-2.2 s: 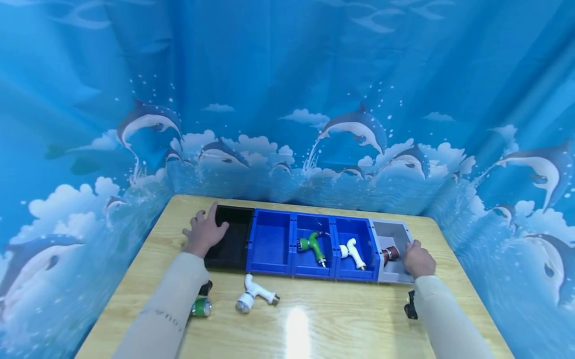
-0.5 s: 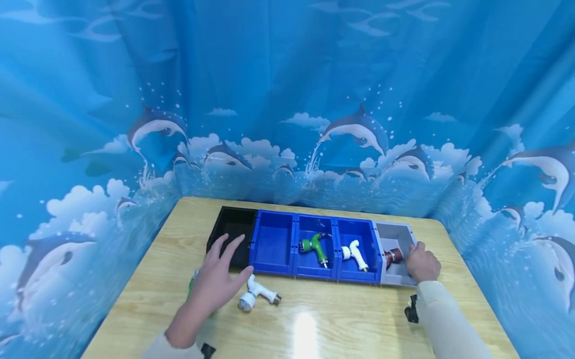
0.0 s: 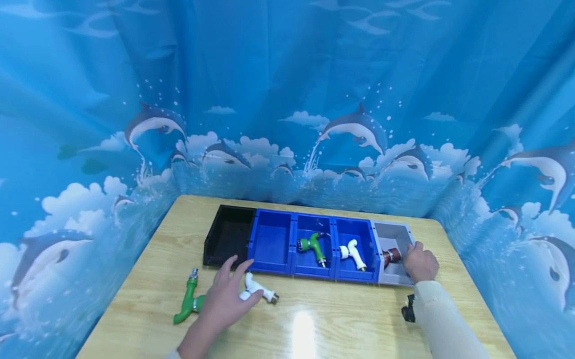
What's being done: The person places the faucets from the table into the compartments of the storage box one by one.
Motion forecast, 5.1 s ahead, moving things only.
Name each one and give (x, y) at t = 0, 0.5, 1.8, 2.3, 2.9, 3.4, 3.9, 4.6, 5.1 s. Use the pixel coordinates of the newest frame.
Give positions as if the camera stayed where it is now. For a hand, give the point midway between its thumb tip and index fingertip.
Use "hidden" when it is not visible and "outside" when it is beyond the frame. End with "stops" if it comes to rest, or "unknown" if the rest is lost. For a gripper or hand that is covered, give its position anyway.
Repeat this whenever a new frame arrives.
left hand: (257, 275) (264, 287) (271, 298) (269, 300) (271, 297) (274, 295) (273, 294) (272, 298) (272, 306)

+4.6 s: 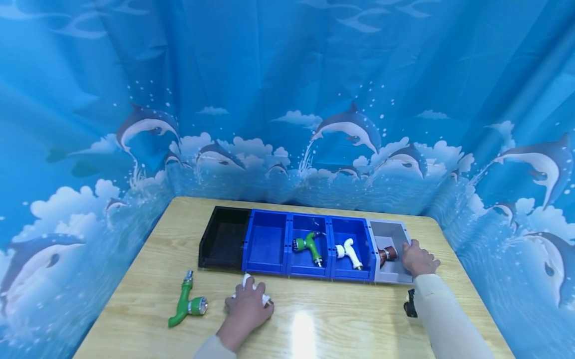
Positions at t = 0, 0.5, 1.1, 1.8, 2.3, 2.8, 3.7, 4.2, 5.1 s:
white plastic faucet: (252, 289) (251, 292) (250, 290) (250, 281) (245, 270) (234, 259) (248, 246) (260, 244) (272, 240)
left hand: (267, 299) (267, 307) (265, 304) (262, 295) (257, 283) (247, 271) (258, 258) (269, 257) (282, 254)

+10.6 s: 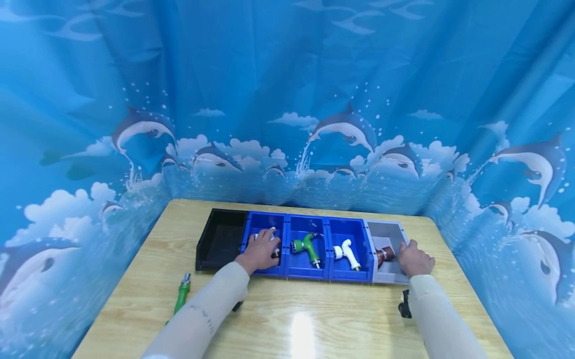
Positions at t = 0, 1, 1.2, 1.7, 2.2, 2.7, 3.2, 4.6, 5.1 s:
left hand: (280, 250) (281, 252) (280, 253) (278, 259) (271, 264) (258, 265) (248, 264) (224, 283) (220, 296)

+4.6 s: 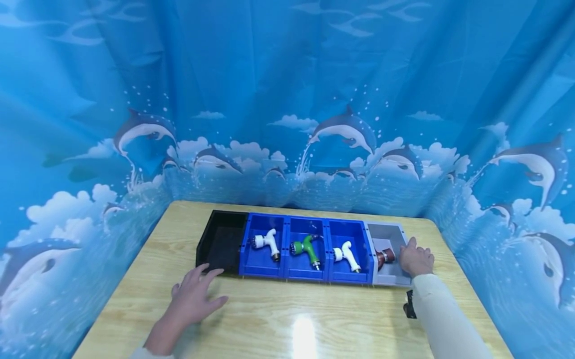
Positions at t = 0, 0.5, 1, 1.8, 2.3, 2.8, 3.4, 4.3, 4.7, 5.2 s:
left hand: (223, 284) (219, 298) (214, 309) (207, 311) (204, 310) (203, 307) (203, 306) (201, 313) (201, 313) (202, 308)

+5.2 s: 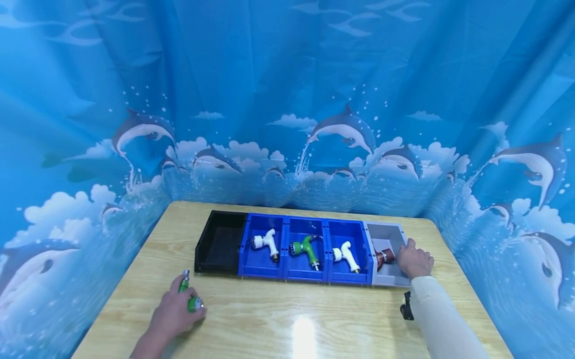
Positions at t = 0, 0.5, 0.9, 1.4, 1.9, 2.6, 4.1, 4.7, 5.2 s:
green plastic faucet: (184, 297) (183, 290) (184, 284) (188, 273) (196, 263) (209, 254) (217, 244) (221, 241) (222, 241)
left hand: (201, 308) (200, 299) (201, 291) (205, 281) (211, 272) (222, 262) (229, 249) stops

